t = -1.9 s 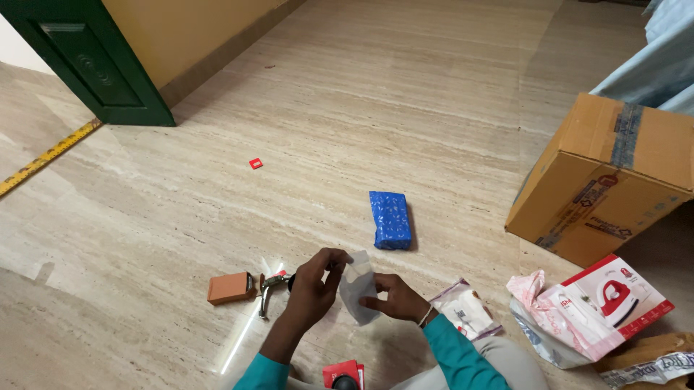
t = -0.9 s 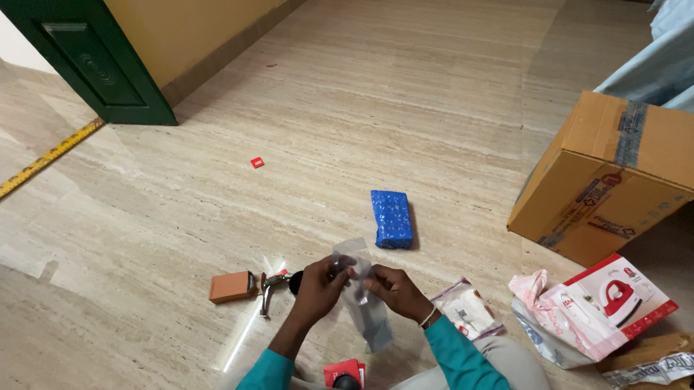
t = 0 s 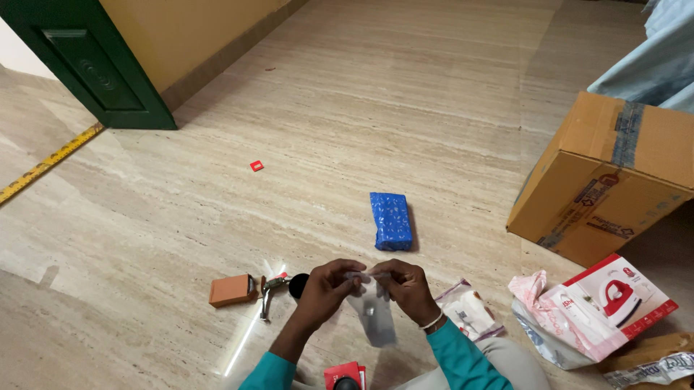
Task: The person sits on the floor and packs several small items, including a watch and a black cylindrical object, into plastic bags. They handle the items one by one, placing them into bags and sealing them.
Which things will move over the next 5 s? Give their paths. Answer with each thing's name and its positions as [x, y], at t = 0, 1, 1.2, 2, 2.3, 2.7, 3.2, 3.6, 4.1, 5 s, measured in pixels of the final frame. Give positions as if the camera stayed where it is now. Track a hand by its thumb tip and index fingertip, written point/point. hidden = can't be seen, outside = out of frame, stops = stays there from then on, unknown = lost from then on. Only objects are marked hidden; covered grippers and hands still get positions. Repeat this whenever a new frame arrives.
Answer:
metal wristwatch in a clear plastic bag: [372, 307] [364, 300] [370, 296] [358, 286] [359, 291] [365, 301] [367, 304] [376, 300] [377, 298] [371, 297]
left hand: [356, 281]/[362, 268] [351, 285]/[356, 284] [353, 279]/[359, 276] [341, 269]/[341, 261] [340, 264]/[339, 257] [337, 258]/[333, 252] [344, 263]/[340, 257] [353, 278]/[352, 272] [365, 303]/[363, 279] [365, 295]/[356, 275]
right hand: [379, 277]/[372, 274] [372, 283]/[372, 276] [375, 278]/[377, 277] [359, 311]/[357, 273] [351, 309]/[351, 289] [359, 287]/[357, 291] [354, 295]/[354, 290] [366, 281]/[364, 276] [375, 285]/[369, 264] [365, 291]/[367, 278]

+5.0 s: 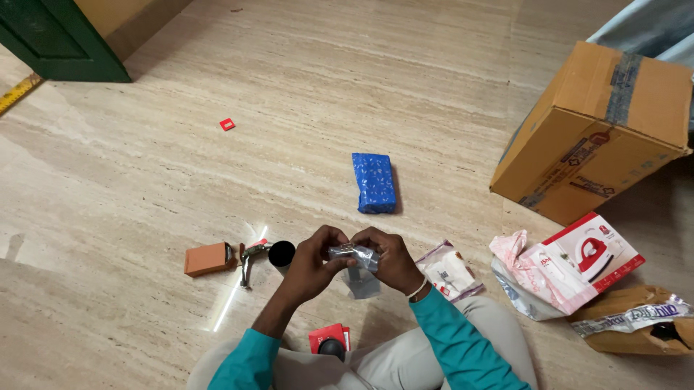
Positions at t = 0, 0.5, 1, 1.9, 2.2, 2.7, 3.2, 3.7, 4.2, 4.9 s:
metal wristwatch in a clear plastic bag: [358, 264] [342, 251] [348, 252] [353, 241] [353, 240] [371, 229] [365, 232] [324, 223] [336, 232] [347, 235]
left hand: [352, 262]/[342, 242] [324, 250]/[328, 237] [333, 254]/[332, 243] [342, 257]/[343, 246] [342, 257]/[342, 244] [354, 272]/[352, 232] [353, 247]/[353, 223] [328, 235]/[331, 220] [329, 231]/[340, 222] [327, 231]/[344, 230]
right hand: [352, 259]/[353, 244] [347, 288]/[342, 234] [347, 261]/[347, 244] [380, 238]/[356, 220] [372, 247]/[353, 219] [361, 242]/[370, 213] [357, 246]/[376, 213] [343, 274]/[334, 257] [351, 256]/[363, 218] [352, 254]/[356, 218]

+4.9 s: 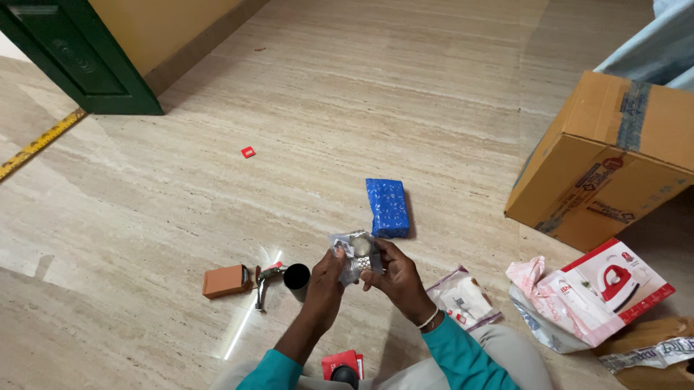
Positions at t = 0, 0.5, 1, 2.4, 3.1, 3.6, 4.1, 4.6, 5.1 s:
metal wristwatch in a clear plastic bag: [358, 256] [366, 268] [367, 266] [393, 262] [387, 259] [390, 251] [385, 251] [391, 257] [390, 263]
black cylindrical container: [297, 280] [297, 280] [297, 280] [306, 281] [360, 273] [364, 280] stops
left hand: [338, 252]/[355, 252] [361, 284]/[349, 239] [372, 279]/[359, 260] [299, 303]/[303, 264] [368, 291]/[359, 252] [372, 300]/[365, 255] [371, 294]/[355, 242] [371, 299]/[363, 250] [372, 302]/[366, 259]
right hand: [363, 274]/[367, 239] [379, 280]/[371, 250] [373, 269]/[373, 239] [394, 254]/[399, 240] [397, 249]/[402, 236] [396, 252]/[408, 231] [383, 265]/[396, 229] [394, 270]/[391, 239] [399, 278]/[394, 248]

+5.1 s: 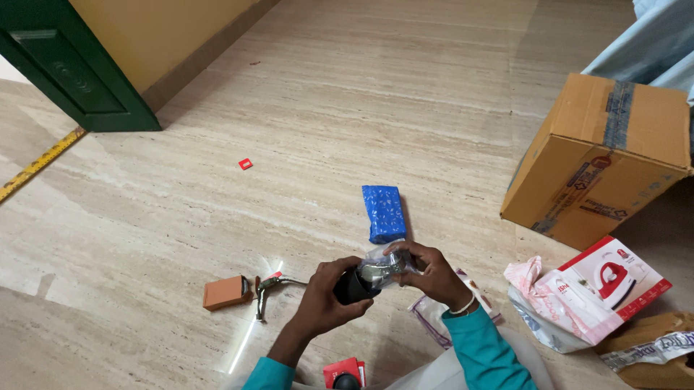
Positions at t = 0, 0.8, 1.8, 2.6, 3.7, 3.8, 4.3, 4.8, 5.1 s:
metal wristwatch in a clear plastic bag: [384, 266] [379, 273] [374, 285] [355, 273] [355, 265] [353, 265] [360, 278] [349, 279] [345, 279]
black cylindrical container: [355, 286] [354, 290] [359, 293] [346, 279] [344, 279] [344, 279] [356, 286] [346, 277] [342, 276]
left hand: [367, 305]/[360, 263] [368, 309]/[355, 252] [377, 313]/[360, 265] [366, 291]/[340, 253] [363, 288]/[329, 247] [363, 290]/[331, 246] [378, 303]/[360, 253] [367, 293]/[340, 251] [359, 291]/[332, 257]
right hand: [393, 280]/[387, 252] [381, 286]/[379, 259] [376, 302]/[365, 278] [369, 273]/[371, 266] [358, 298]/[369, 237] [358, 300]/[369, 235] [347, 302]/[357, 258] [363, 306]/[369, 253] [380, 298]/[381, 274]

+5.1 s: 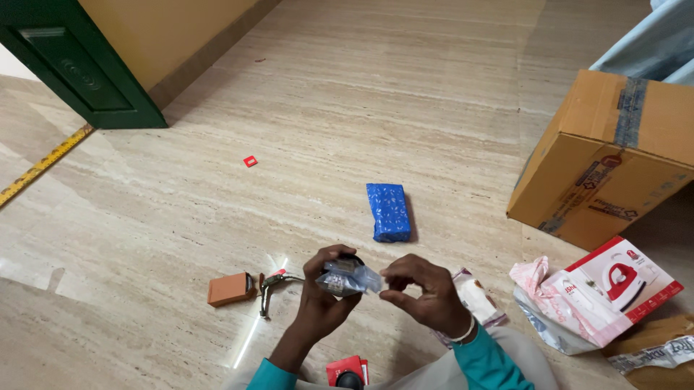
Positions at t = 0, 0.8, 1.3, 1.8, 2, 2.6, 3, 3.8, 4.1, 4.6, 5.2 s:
metal wristwatch in a clear plastic bag: [348, 278] [356, 279] [352, 277] [349, 278] [349, 281] [351, 280] [359, 287] [347, 284] [346, 282] [337, 276] hidden
black cylindrical container: [345, 275] [350, 280] [347, 279] [346, 279] [347, 281] [349, 282] [358, 291] [346, 277] [344, 275] [336, 271] [338, 274]
black round lid: [349, 380] [349, 380] [349, 380] [349, 380] [349, 380] [349, 380] [349, 380] [349, 380] [349, 380] [343, 375] [361, 306]
left hand: [361, 290]/[335, 256] [358, 293]/[347, 255] [360, 293]/[344, 254] [353, 290]/[345, 256] [355, 294]/[349, 260] [359, 293]/[350, 258] [363, 298]/[363, 270] [353, 296]/[339, 248] [354, 294]/[339, 245] [355, 290]/[333, 246] [345, 294]/[338, 249]
right hand: [383, 297]/[384, 274] [381, 286]/[371, 274] [389, 284]/[377, 274] [371, 286]/[372, 285] [370, 285]/[369, 285] [366, 290]/[370, 282] [371, 292]/[368, 286] [371, 299]/[349, 271] [366, 298]/[350, 269] outside/[338, 381] [374, 328]/[355, 303]

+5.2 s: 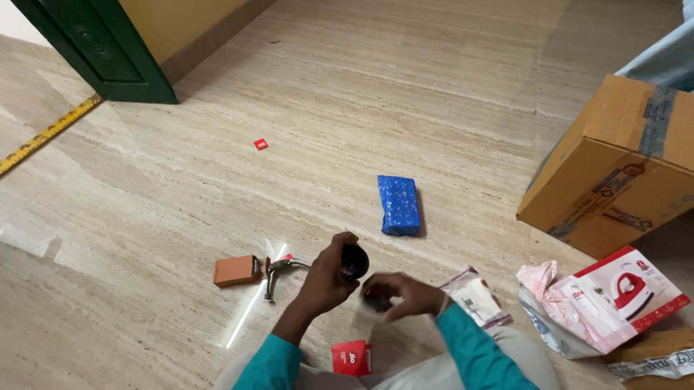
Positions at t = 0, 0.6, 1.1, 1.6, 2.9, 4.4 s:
black cylindrical container: [352, 263] [374, 278] [369, 277] [367, 279] [366, 294] [373, 283]
black round lid: [377, 297] [396, 251] [380, 265] [371, 270] [356, 262] [361, 255]
left hand: [358, 283]/[354, 238] [388, 305]/[374, 241] [385, 294]/[372, 237] [379, 291]/[367, 237] [374, 269]/[366, 254] [373, 264]/[370, 235]
right hand: [385, 319]/[366, 294] [412, 252]/[386, 238] [377, 285]/[375, 246] [374, 285]/[363, 254] [392, 267]/[355, 259] [364, 307]/[366, 271]

